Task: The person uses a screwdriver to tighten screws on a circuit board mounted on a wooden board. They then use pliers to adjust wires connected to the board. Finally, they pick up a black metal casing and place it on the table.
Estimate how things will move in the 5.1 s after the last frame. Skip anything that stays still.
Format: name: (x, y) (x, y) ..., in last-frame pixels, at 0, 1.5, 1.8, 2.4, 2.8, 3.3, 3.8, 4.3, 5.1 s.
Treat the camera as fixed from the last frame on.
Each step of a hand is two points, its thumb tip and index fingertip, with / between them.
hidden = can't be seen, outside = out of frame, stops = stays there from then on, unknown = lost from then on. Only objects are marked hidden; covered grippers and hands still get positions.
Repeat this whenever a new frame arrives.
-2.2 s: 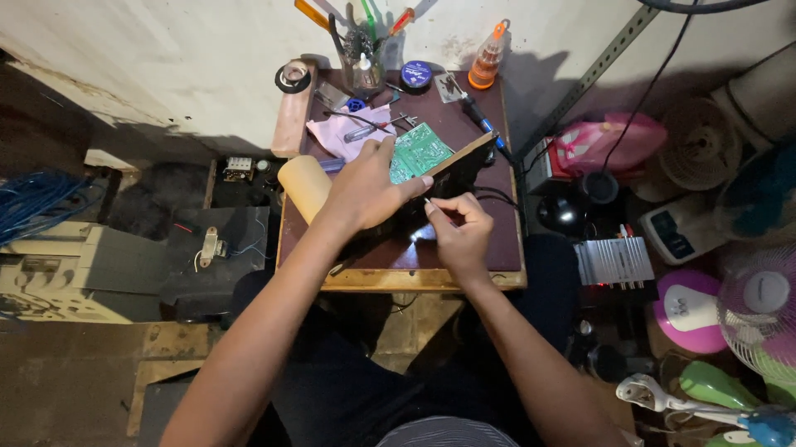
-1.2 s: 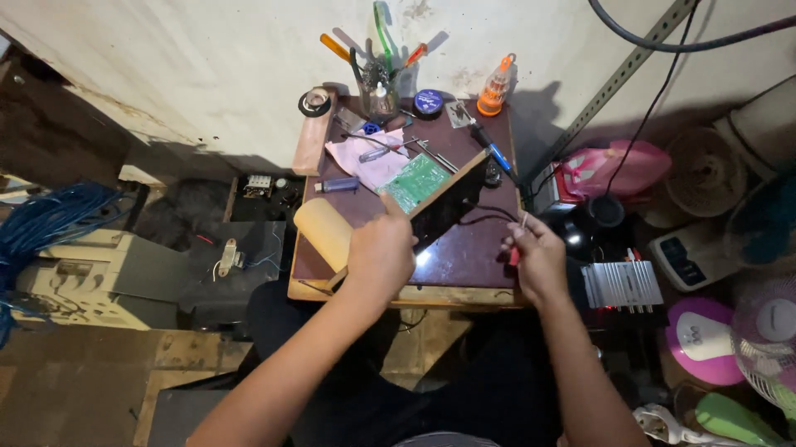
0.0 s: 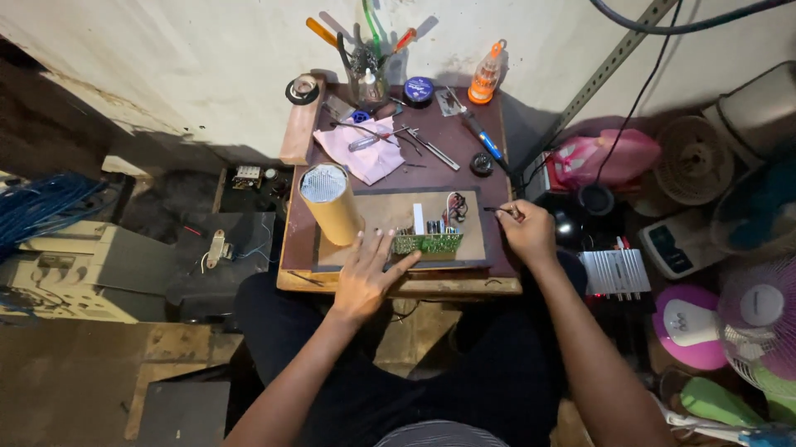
small red-handled screwdriver: (509, 212) (481, 223) (485, 224) (482, 211) (491, 212) (487, 215) stops
left hand: (400, 267)/(419, 254) (390, 280)/(409, 264) (390, 280)/(408, 264) (392, 281)/(407, 266) (390, 281)/(408, 263) (359, 277)/(370, 265) (288, 236)/(284, 220) (315, 233)/(316, 219) (300, 239)/(316, 223)
right hand: (498, 214)/(501, 206) (458, 226)/(461, 219) (460, 221)/(466, 211) (463, 215)/(458, 203) (472, 213)/(470, 204) (468, 219)/(469, 209) (465, 222)/(472, 211) (465, 220)/(470, 212) (460, 230)/(468, 211)

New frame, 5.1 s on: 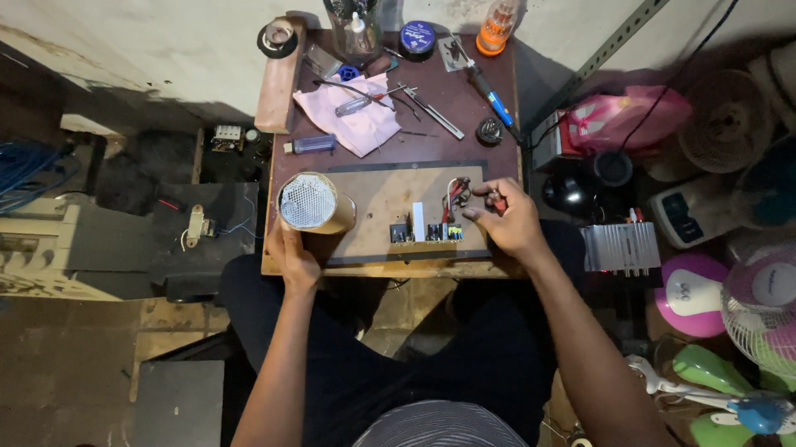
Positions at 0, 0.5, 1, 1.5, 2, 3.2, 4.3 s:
wooden panel with circuit board and cardboard tube: (396, 212) (388, 214) (383, 197) stops
small red-handled screwdriver: (496, 202) (501, 206) (499, 196) (503, 194) (506, 198) (493, 221) (471, 216)
left hand: (284, 223)/(302, 204) (279, 202)/(291, 186) (258, 220)/(255, 176) (278, 199)/(289, 190) (277, 192)/(290, 219) (276, 196)/(291, 209) (280, 195)/(297, 207)
right hand: (464, 212)/(474, 190) (475, 207)/(495, 179) (473, 191)/(489, 159) (477, 192)/(504, 158) (476, 197)/(504, 163) (466, 214)/(472, 206) (464, 220)/(455, 213)

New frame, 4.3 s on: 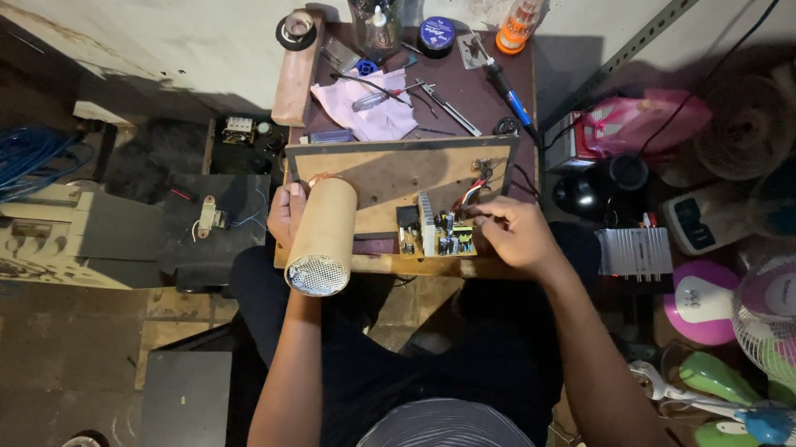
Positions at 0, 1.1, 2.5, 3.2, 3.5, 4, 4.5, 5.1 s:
wooden panel with circuit board and cardboard tube: (400, 190) (385, 184) (399, 188) (397, 192) (418, 183) (436, 185) stops
small red-handled screwdriver: (488, 216) (528, 199) (387, 123) (387, 123) hidden hidden hidden hidden
left hand: (296, 189)/(312, 201) (296, 182)/(304, 190) (297, 187)/(309, 189) (303, 181)/(309, 183) (315, 180)/(311, 171) (356, 190)/(343, 176) (368, 191)/(380, 193) (381, 245)/(369, 208)
right hand: (480, 220)/(472, 212) (520, 220)/(528, 201) (409, 89)/(405, 88) (503, 202)/(501, 187) (535, 198)/(530, 179) (541, 229)/(553, 204) (504, 251)/(512, 227) (523, 222)/(527, 195)

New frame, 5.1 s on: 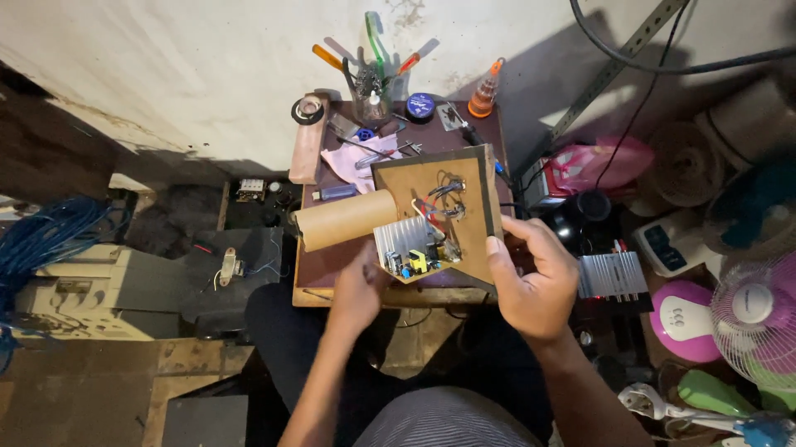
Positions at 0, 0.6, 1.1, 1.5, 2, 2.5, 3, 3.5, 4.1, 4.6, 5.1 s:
wooden panel with circuit board and cardboard tube: (429, 217) (442, 210) (443, 209) (444, 208) (446, 207) (445, 203) (447, 202) stops
left hand: (389, 273)/(377, 244) (457, 249)/(425, 185) (454, 253)/(434, 174) (452, 252)/(433, 172) (455, 251)/(436, 173) (455, 246)/(438, 171) (461, 251)/(441, 170) (460, 249)/(443, 169) (449, 225)/(440, 161) (449, 228)/(438, 164) (467, 272)/(473, 256)
right hand: (494, 235)/(495, 216) (501, 234)/(502, 214) (499, 229)/(500, 212) (499, 227)/(500, 210) (505, 227)/(507, 211) (504, 227)/(509, 208) (508, 225)/(512, 207) (510, 223)/(515, 206) (508, 224)/(509, 207) (515, 223)/(517, 205) (507, 222)/(511, 206)

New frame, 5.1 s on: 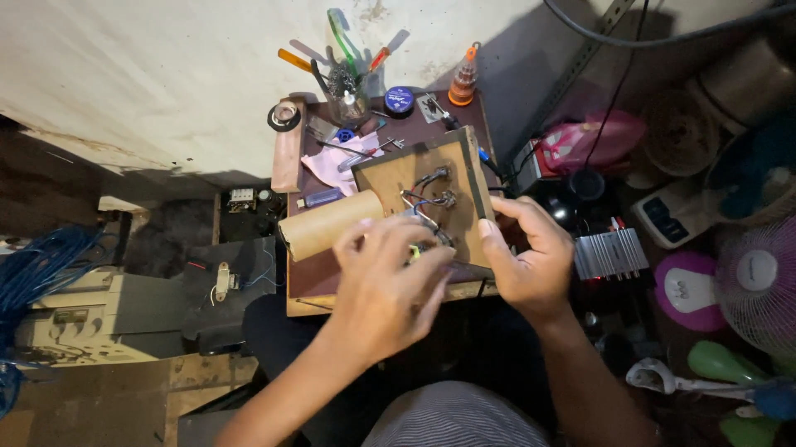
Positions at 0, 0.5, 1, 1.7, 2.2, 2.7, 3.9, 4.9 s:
wooden panel with circuit board and cardboard tube: (417, 202) (416, 199) (434, 205) (422, 214) (408, 215) (394, 224) (383, 246) (383, 246)
metal tweezers: hidden hidden hidden (408, 153) (408, 153) (408, 153) (401, 140) (398, 131)
left hand: (445, 274)/(449, 258) (447, 250)/(445, 254) (420, 280)/(402, 254) (319, 235)/(329, 219) (325, 237)/(316, 215) (317, 240)/(311, 222) (301, 253)/(290, 238) unknown
right hand: (482, 218)/(484, 201) (483, 217)/(481, 198) (521, 215)/(517, 196) (526, 209)/(521, 198) (507, 211)/(503, 199) (487, 221)/(488, 212) (424, 163)/(438, 156) (438, 146)/(448, 167)

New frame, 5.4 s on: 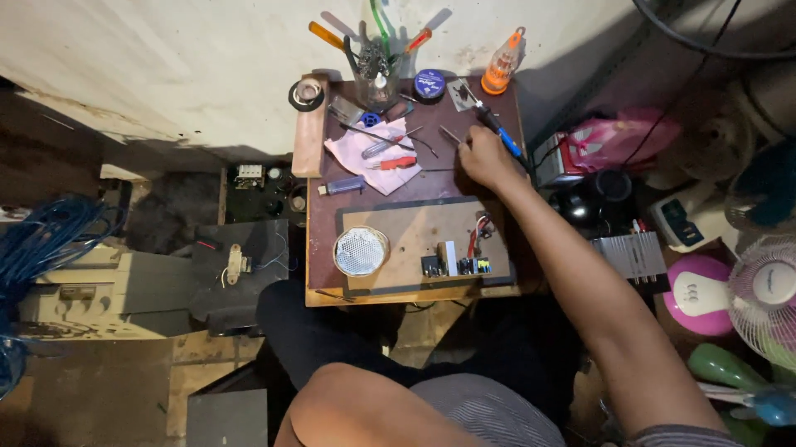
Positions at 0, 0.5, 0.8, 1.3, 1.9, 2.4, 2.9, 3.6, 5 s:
short thin piece of wire: hidden hidden hidden hidden (481, 167) (488, 185) (482, 235) (482, 236) (420, 128)
right hand: (464, 144)/(467, 144) (440, 142)/(445, 140) (435, 147)/(441, 152) (435, 158)/(440, 157) (482, 163)/(484, 154) (492, 190)/(495, 175) (493, 245)/(490, 228) (497, 239)/(495, 230) (432, 125)/(434, 123)

